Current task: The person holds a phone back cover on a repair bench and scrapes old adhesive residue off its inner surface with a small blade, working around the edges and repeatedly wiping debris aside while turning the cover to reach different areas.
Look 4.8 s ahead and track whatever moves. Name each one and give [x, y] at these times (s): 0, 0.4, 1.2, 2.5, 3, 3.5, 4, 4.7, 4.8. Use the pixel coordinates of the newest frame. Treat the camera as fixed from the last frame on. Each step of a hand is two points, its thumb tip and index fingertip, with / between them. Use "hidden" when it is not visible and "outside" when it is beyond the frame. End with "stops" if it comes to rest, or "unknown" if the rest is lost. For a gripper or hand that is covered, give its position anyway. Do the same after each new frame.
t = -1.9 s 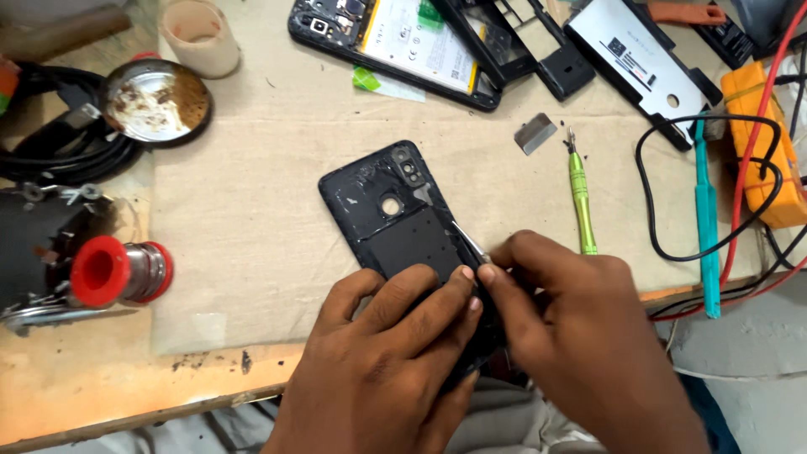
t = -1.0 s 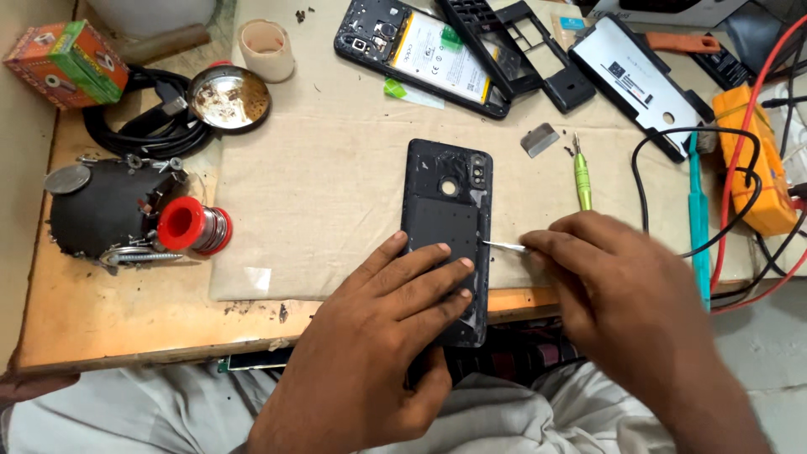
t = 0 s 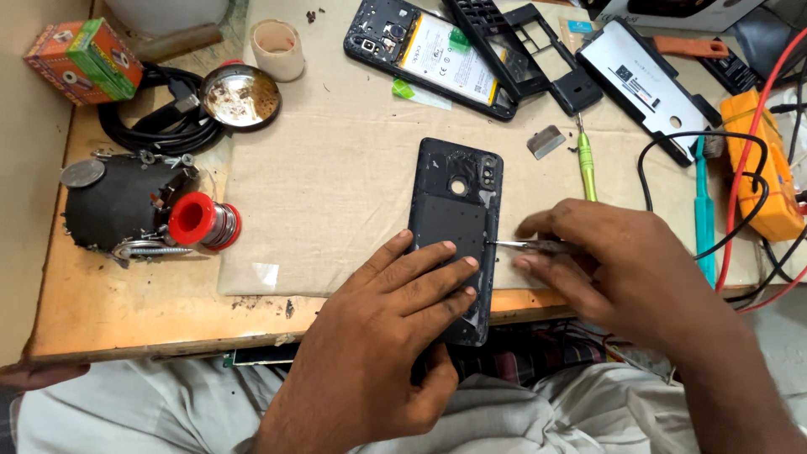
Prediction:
black phone back cover: [453, 241] [453, 240] [455, 212] [466, 252] [466, 251] [465, 251] [466, 248] [476, 237] [476, 235]
slim metal scraping blade: [545, 246] [546, 242] [562, 287] [564, 298] [562, 303] [554, 310] [546, 302] [513, 306] [517, 302]
left hand: [436, 357]/[467, 298] [436, 360]/[466, 301] [418, 300]/[436, 245] [419, 318]/[444, 262] [416, 312]/[447, 262] [407, 309]/[446, 260] [418, 310]/[446, 257] [427, 299]/[458, 244] [426, 297]/[458, 241]
right hand: [527, 258]/[526, 235] [526, 257]/[523, 237] [544, 296]/[530, 277] [508, 349]/[471, 308] [504, 352]/[468, 315] [498, 352]/[470, 317] [497, 342]/[458, 309] [485, 312]/[488, 285] [484, 307]/[488, 286]

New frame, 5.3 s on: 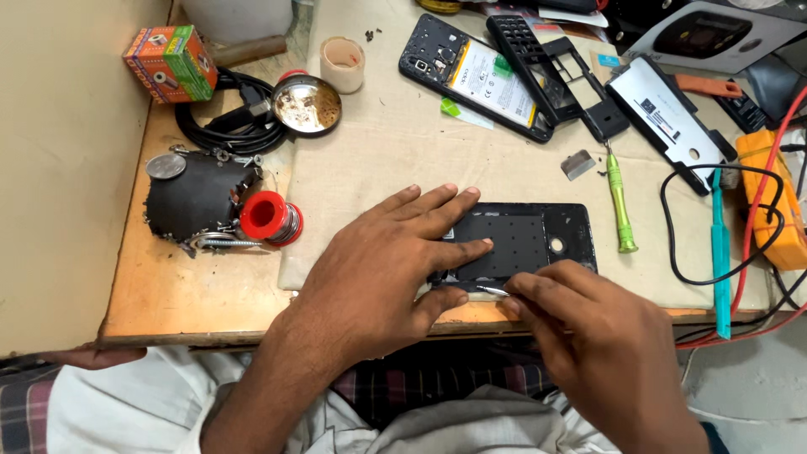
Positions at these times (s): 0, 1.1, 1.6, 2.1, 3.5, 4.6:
slim metal scraping blade: [532, 303] [532, 313] [534, 301] [543, 302] [568, 298] [547, 296]
left hand: [461, 307]/[489, 249] [474, 307]/[493, 243] [465, 314]/[480, 236] [466, 322]/[474, 235] [441, 318]/[463, 259] [434, 315]/[457, 257]
right hand: [510, 307]/[515, 288] [505, 309]/[515, 289] [512, 310]/[513, 288] [516, 316]/[517, 291] [528, 349]/[485, 311] [508, 343]/[472, 311]

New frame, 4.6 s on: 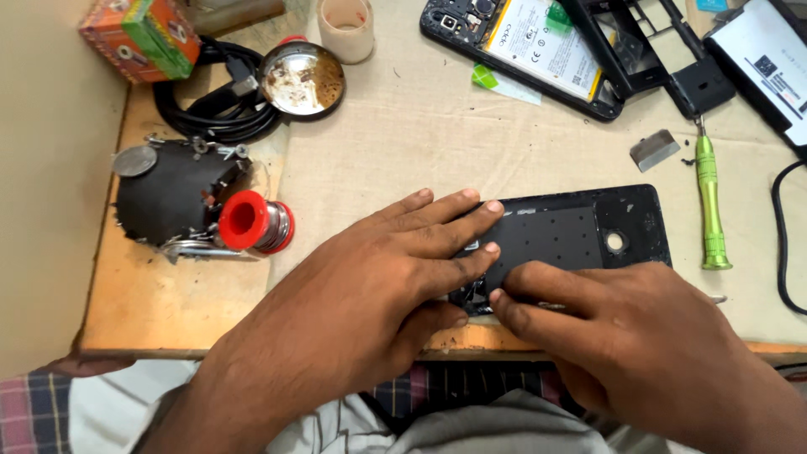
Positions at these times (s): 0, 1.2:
black phone back cover: [552, 251] [559, 228]
slim metal scraping blade: [603, 304] [560, 309]
left hand: [461, 325]/[491, 257] [478, 308]/[494, 236]
right hand: [550, 354]/[508, 314] [541, 319]/[537, 286]

